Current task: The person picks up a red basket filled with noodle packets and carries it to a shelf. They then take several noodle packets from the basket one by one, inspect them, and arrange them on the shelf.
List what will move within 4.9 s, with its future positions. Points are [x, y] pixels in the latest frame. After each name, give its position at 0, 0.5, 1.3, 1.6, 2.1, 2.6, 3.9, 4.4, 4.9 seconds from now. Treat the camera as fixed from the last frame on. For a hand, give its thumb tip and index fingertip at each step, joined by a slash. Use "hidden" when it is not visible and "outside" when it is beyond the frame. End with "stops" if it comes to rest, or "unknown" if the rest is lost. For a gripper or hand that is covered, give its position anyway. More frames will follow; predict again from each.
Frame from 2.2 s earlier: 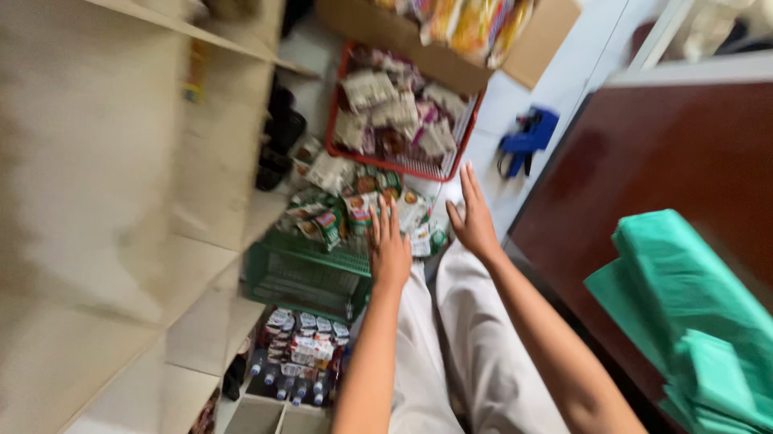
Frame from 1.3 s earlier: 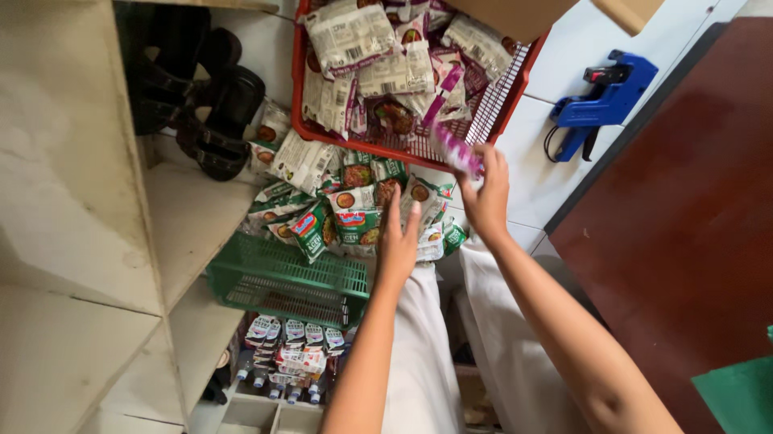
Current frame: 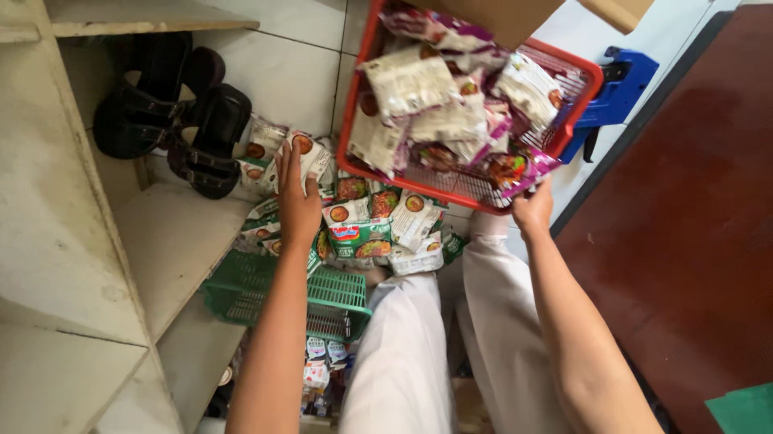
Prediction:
red plastic basket: [465, 115] [482, 129] [503, 343] outside outside hidden hidden outside outside
purple Indomie Rendang noodle packet: [522, 171] [538, 182] [566, 373] outside outside hidden hidden outside outside
left hand: [311, 175]/[295, 141] [377, 140]/[366, 92] [358, 303]/[357, 260] outside/[278, 423] outside outside outside outside outside
right hand: [519, 187]/[534, 170] [537, 194]/[558, 167] [573, 373]/[600, 354] outside outside unknown

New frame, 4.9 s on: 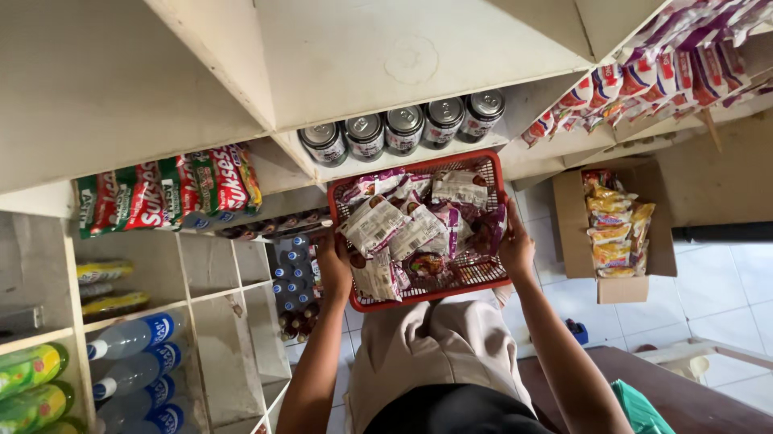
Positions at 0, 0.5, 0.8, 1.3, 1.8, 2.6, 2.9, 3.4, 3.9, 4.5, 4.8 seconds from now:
purple Indomie Rendang noodle packet: [489, 229] [491, 232] [495, 230] [482, 213] [480, 215] [475, 221] [480, 225] [497, 253] [521, 296] [583, 311] [593, 317]
left hand: [340, 238]/[338, 227] [343, 234]/[340, 223] [344, 213]/[343, 201] [343, 215]/[344, 208] [343, 217]/[343, 206] [343, 214]/[337, 202] [372, 251]/[344, 230] [433, 264]/[423, 236] [504, 281]/[503, 249] [571, 310]/[570, 278] [580, 304]/[579, 271]
right hand: [509, 230]/[514, 198] [511, 239]/[516, 200] [510, 234]/[518, 196] [490, 213]/[505, 180] [493, 213]/[504, 180] [489, 221]/[501, 187] [498, 227]/[515, 210] [503, 258]/[519, 244] [554, 322]/[561, 297] [562, 330]/[584, 301] [651, 352]/[676, 335]

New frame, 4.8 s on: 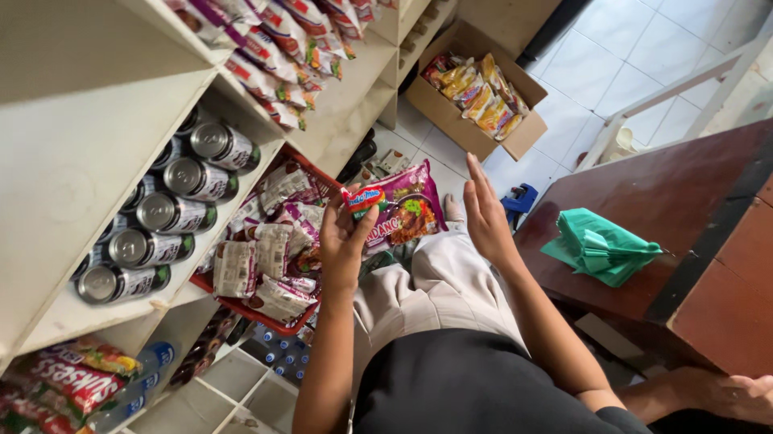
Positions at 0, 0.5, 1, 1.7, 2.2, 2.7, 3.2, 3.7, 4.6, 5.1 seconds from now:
purple Indomie Rendang noodle packet: [395, 209] [435, 224] [432, 223] [393, 219] [366, 206] [378, 193] [377, 200] [378, 210] [374, 204] [328, 128]
left hand: [373, 211]/[357, 186] [397, 208]/[402, 193] [389, 200]/[398, 186] [326, 194]/[349, 185] [308, 213]/[310, 186] [332, 232]/[335, 223] [320, 226]/[328, 207] [334, 222]/[350, 211] [312, 181]/[330, 168] [277, 142]/[277, 116]
right hand: [463, 186]/[472, 154] [476, 198]/[456, 197] [479, 191]/[451, 200] [454, 177]/[429, 188] [409, 199]/[393, 195] [422, 196]/[406, 180] [428, 195]/[406, 185] [427, 197]/[405, 194] [432, 155]/[404, 161] [397, 140]/[397, 106]

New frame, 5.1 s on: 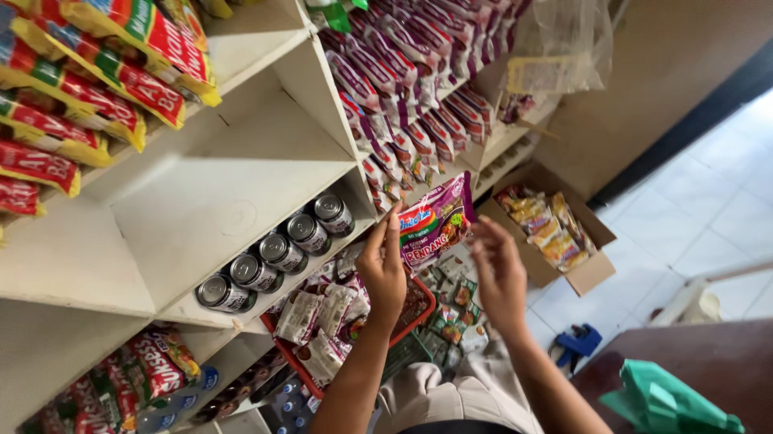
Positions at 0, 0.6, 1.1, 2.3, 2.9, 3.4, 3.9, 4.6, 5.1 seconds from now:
purple Indomie Rendang noodle packet: [435, 223] [449, 118] [414, 59] [373, 51] hidden hidden hidden hidden hidden
purple Indomie Rendang noodle packet: hidden hidden hidden hidden [341, 285] [337, 285] [321, 303] [402, 295] [422, 295]
left hand: [394, 222]/[398, 204] [457, 154]/[445, 126] [407, 79]/[389, 56] [387, 110]/[377, 98] [353, 299]/[337, 290] [330, 314]/[307, 295] [311, 332]/[311, 319] [368, 287]/[375, 287] [380, 280]/[391, 266]
right hand: [479, 244]/[485, 219] [456, 178]/[464, 117] [421, 114]/[424, 51] [408, 126]/[404, 86] [393, 254]/[379, 238] [346, 297]/[330, 274] [346, 287]/[345, 256] [437, 266]/[428, 260] [469, 271]/[464, 282]

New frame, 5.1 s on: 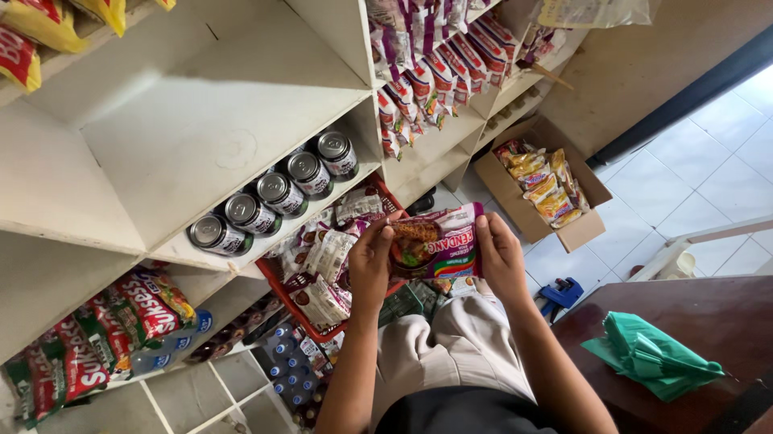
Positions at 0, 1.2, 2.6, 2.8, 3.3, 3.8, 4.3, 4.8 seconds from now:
purple Indomie Rendang noodle packet: [435, 244] [431, 242] [425, 244] [423, 244] [422, 241] [404, 233] [405, 223] [392, 232]
left hand: [390, 229]/[399, 215] [398, 213]/[409, 220] [388, 231]/[393, 219] [380, 227]/[386, 215] [363, 219]/[376, 212] [354, 220]/[366, 208] [369, 219]/[377, 211] [343, 222]/[360, 223]
right hand: [481, 221]/[474, 233] [480, 222]/[475, 201] [461, 220]/[442, 219] [467, 221]/[444, 220] [482, 213]/[450, 211] [461, 207]/[435, 206] [466, 202]/[461, 181] [445, 223]/[439, 191]

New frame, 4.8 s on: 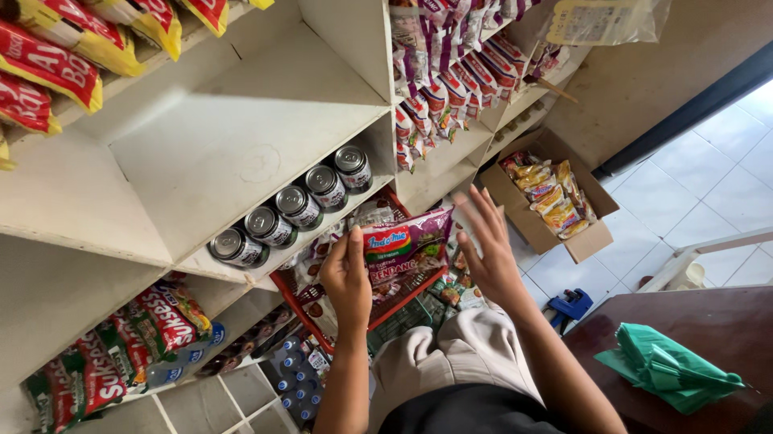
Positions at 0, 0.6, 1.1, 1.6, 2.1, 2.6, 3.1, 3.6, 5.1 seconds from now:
purple Indomie Rendang noodle packet: [406, 246] [467, 238] [532, 159] [570, 125] [553, 121] [519, 121] [537, 33] outside hidden
left hand: [356, 236]/[373, 236] [410, 217]/[424, 214] [509, 179]/[505, 174] [531, 147]/[525, 145] [538, 135]/[525, 128] [506, 148]/[490, 142] [585, 81]/[545, 63] [523, 19]/outside [371, 266]/[350, 254]
right hand: [456, 235]/[450, 204] [517, 215]/[499, 232] [585, 170]/[568, 163] [621, 114]/[609, 118] [594, 102]/[579, 98] [581, 114]/[573, 81] [559, 113]/[571, 47] outside [407, 205]/[396, 177]

